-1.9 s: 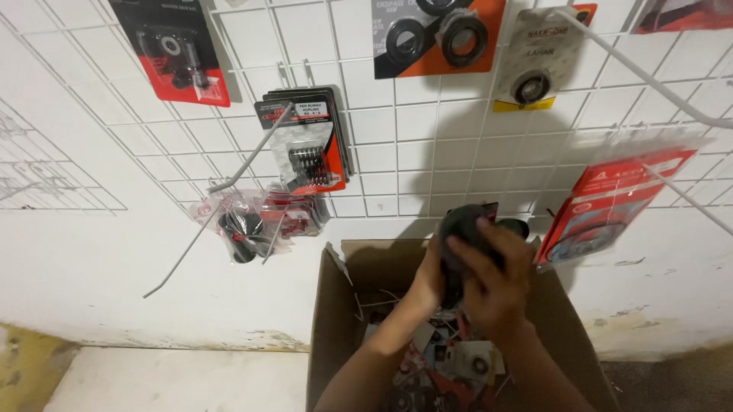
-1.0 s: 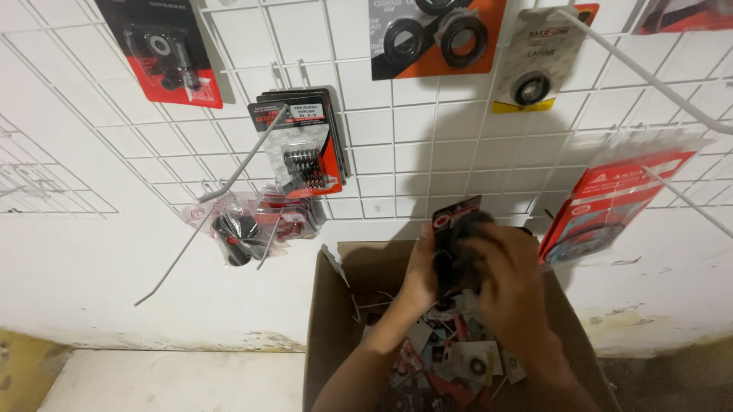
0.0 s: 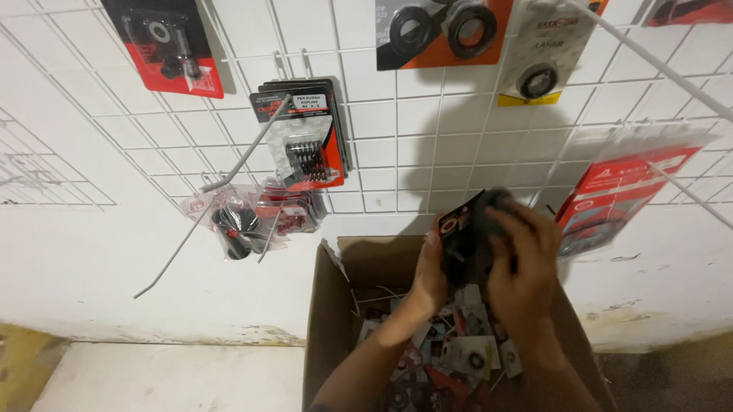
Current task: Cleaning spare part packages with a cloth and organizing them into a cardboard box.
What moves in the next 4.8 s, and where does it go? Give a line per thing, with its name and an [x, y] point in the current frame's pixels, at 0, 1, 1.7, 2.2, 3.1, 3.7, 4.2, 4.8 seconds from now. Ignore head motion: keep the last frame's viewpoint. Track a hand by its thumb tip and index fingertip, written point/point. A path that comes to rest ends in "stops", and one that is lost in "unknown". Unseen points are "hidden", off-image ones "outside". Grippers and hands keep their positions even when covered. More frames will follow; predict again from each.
blister-packed spring package with white back: [463, 243] [465, 242] [455, 237] [457, 234] [395, 220] [406, 223] [439, 236] [457, 241]
dark grey cleaning cloth: [494, 227] [490, 222] [479, 230] [465, 250] [447, 266] [439, 287] [483, 245] [462, 251]
left hand: [436, 230]/[455, 202] [437, 230]/[472, 205] [426, 232]/[438, 209] [437, 228]/[467, 209] [347, 206]/[406, 180] [358, 206]/[424, 182] [402, 200]/[436, 200] [421, 224]/[447, 208]
right hand: [493, 234]/[486, 214] [487, 235]/[491, 208] [483, 252]/[478, 223] [472, 271]/[464, 247] [465, 289]/[437, 269] [457, 312]/[429, 289] [493, 275]/[470, 254] [467, 270]/[465, 249]

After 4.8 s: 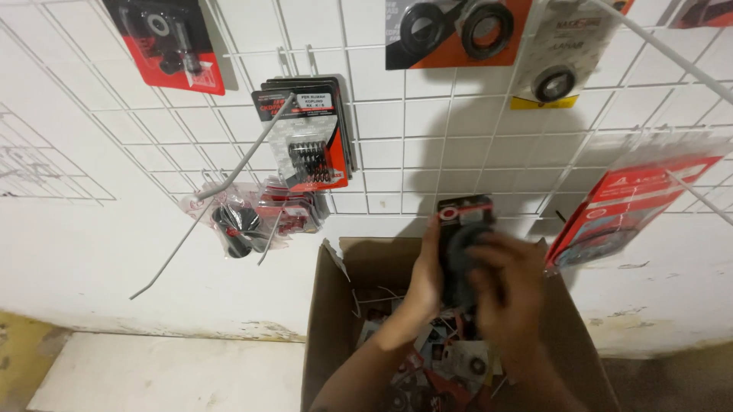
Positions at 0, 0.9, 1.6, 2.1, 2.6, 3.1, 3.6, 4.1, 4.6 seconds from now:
blister-packed spring package with white back: [463, 245] [440, 234] [465, 246] [473, 257] [469, 257] [454, 235] [422, 221] [411, 224] [474, 254]
dark grey cleaning cloth: [468, 256] [456, 256] [470, 249] [481, 247] [500, 230] [468, 245] [447, 260] [467, 258] [487, 238]
left hand: [427, 227]/[454, 211] [410, 222]/[443, 207] [436, 233]/[473, 223] [450, 214]/[475, 223] [444, 208]/[452, 213] [439, 216]/[468, 211] [380, 205]/[425, 199] [358, 205]/[419, 189] [454, 246]/[479, 235]
right hand: [473, 276]/[472, 254] [454, 286]/[460, 255] [469, 269]/[475, 237] [475, 271]/[471, 243] [497, 249]/[496, 225] [451, 280]/[449, 271] [432, 301]/[427, 293] [471, 262]/[462, 255] [480, 247]/[487, 218]

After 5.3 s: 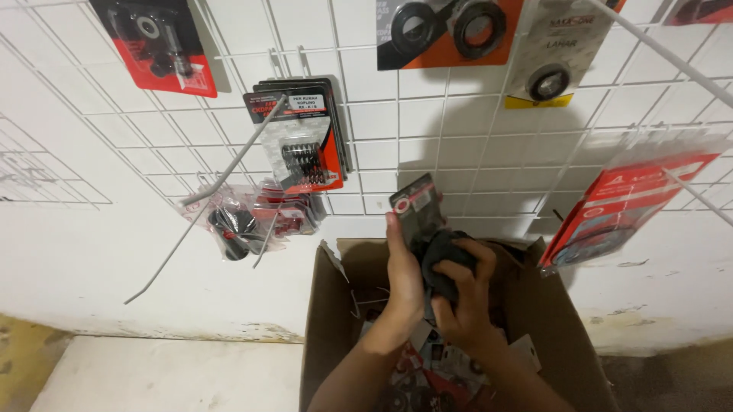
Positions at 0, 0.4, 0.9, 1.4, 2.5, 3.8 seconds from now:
blister-packed spring package with white back: [424, 225] [424, 227] [443, 226] [461, 254] [429, 235] [447, 252]
dark grey cleaning cloth: [446, 263] [447, 264] [453, 258] [494, 231] [458, 275] [470, 263]
left hand: [387, 219]/[437, 202] [389, 208]/[418, 198] [404, 214]/[432, 208] [423, 208]/[442, 212] [406, 205]/[444, 204] [432, 230]/[455, 239]
right hand: [436, 294]/[438, 265] [449, 277]/[448, 245] [438, 291]/[433, 262] [487, 249]/[477, 218] [466, 283]/[443, 265] [465, 278]/[461, 255]

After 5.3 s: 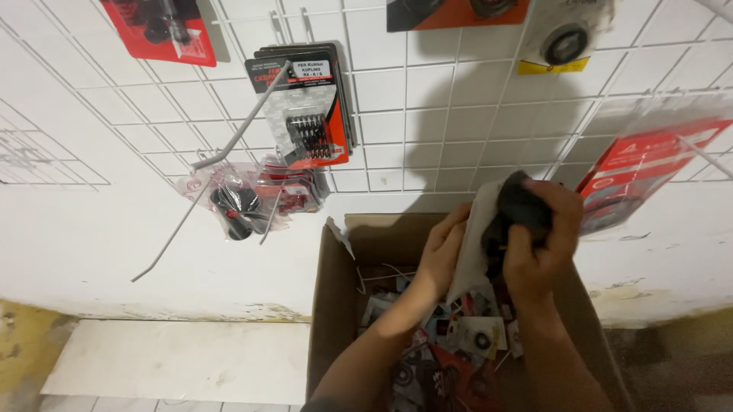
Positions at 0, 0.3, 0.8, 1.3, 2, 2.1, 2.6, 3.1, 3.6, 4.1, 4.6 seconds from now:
blister-packed spring package with white back: [478, 240] [479, 229] [474, 232] [458, 217] [434, 212] [438, 211] [405, 206] [403, 207] [402, 211] [420, 211] [474, 226]
dark grey cleaning cloth: [515, 217] [520, 198] [500, 220] [479, 229] [463, 245] [446, 268] [457, 261] [454, 281] [470, 262] [468, 270] [490, 247]
left hand: [464, 213]/[490, 204] [464, 207]/[486, 196] [463, 205]/[488, 209] [427, 203]/[454, 203] [404, 205]/[425, 191] [409, 207]/[427, 193] [401, 214]/[411, 197] [401, 215]/[415, 199] [399, 221]/[419, 206] [396, 222]/[424, 207] [458, 218]/[474, 198]
right hand: [518, 224]/[526, 188] [519, 210]/[522, 174] [494, 238]/[494, 207] [476, 248]/[467, 217] [466, 259]/[457, 234] [436, 292]/[426, 269] [451, 283]/[442, 256] [456, 297]/[440, 264] [471, 276]/[460, 245] [466, 292]/[454, 264] [474, 265]/[480, 238]

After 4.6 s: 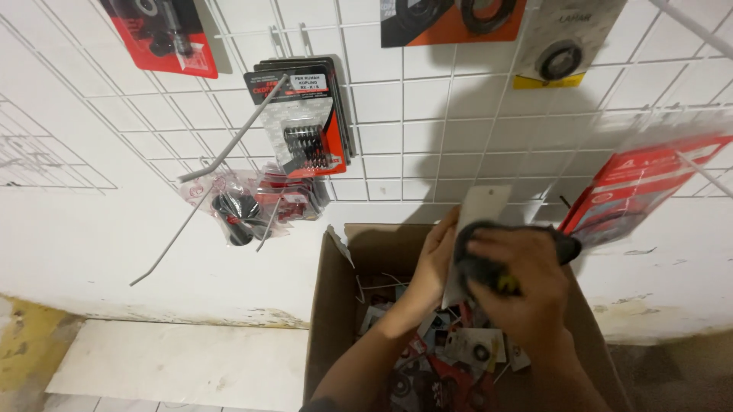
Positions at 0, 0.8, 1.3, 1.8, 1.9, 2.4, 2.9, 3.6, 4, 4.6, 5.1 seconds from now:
blister-packed spring package with white back: [472, 236] [441, 228] [451, 229] [473, 256] [471, 260] [445, 224] [426, 218] [426, 237] [420, 230] [443, 235] [413, 230]
dark grey cleaning cloth: [486, 257] [486, 259] [476, 273] [539, 235] [530, 238] [475, 276] [471, 262] [453, 288] [466, 274] [468, 268] [473, 266]
left hand: [457, 227]/[473, 207] [426, 215]/[452, 205] [431, 219]/[441, 206] [463, 234]/[479, 220] [472, 232]/[500, 223] [434, 213]/[465, 208] [404, 211]/[423, 198] [438, 252]/[397, 223] [411, 237]/[395, 193] [430, 242]/[453, 240] [409, 241]/[429, 216]
right hand: [469, 275]/[475, 248] [476, 284]/[472, 250] [466, 297]/[460, 266] [527, 251]/[537, 218] [513, 258]/[527, 225] [466, 304]/[460, 267] [466, 288]/[461, 253] [453, 307]/[440, 268] [462, 290]/[455, 251] [457, 283]/[458, 250] [465, 287]/[460, 252]

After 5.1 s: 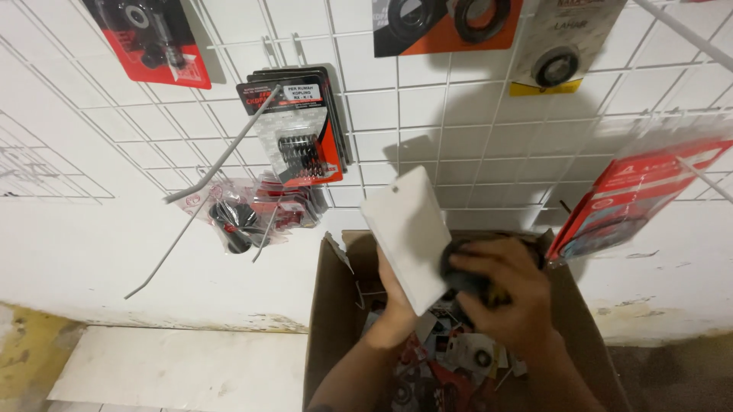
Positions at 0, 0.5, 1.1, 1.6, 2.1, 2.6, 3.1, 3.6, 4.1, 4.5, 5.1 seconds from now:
blister-packed spring package with white back: [410, 238] [470, 270] [481, 276] [478, 280] [463, 235] [392, 223] [398, 226] [444, 236] [448, 239] [450, 245] [468, 291]
dark grey cleaning cloth: [470, 275] [512, 249] [524, 250] [517, 253] [469, 270] [435, 305] [450, 286] [457, 281] [454, 285] [478, 259] [492, 244]
left hand: [406, 249]/[426, 223] [452, 251]/[487, 246] [473, 260]/[495, 234] [484, 258]/[507, 240] [436, 240]/[441, 227] [398, 225]/[412, 212] [401, 239]/[414, 227] [417, 235]/[432, 224] [425, 237]/[445, 229] [432, 238]/[458, 235] [462, 233]/[490, 230]
right hand: [462, 295]/[455, 260] [504, 262]/[509, 229] [511, 266]/[521, 236] [504, 276]/[515, 242] [462, 289]/[460, 251] [431, 327]/[420, 293] [447, 307]/[438, 273] [447, 306]/[442, 271] [444, 310]/[435, 277] [469, 275]/[469, 241] [474, 260]/[469, 235]

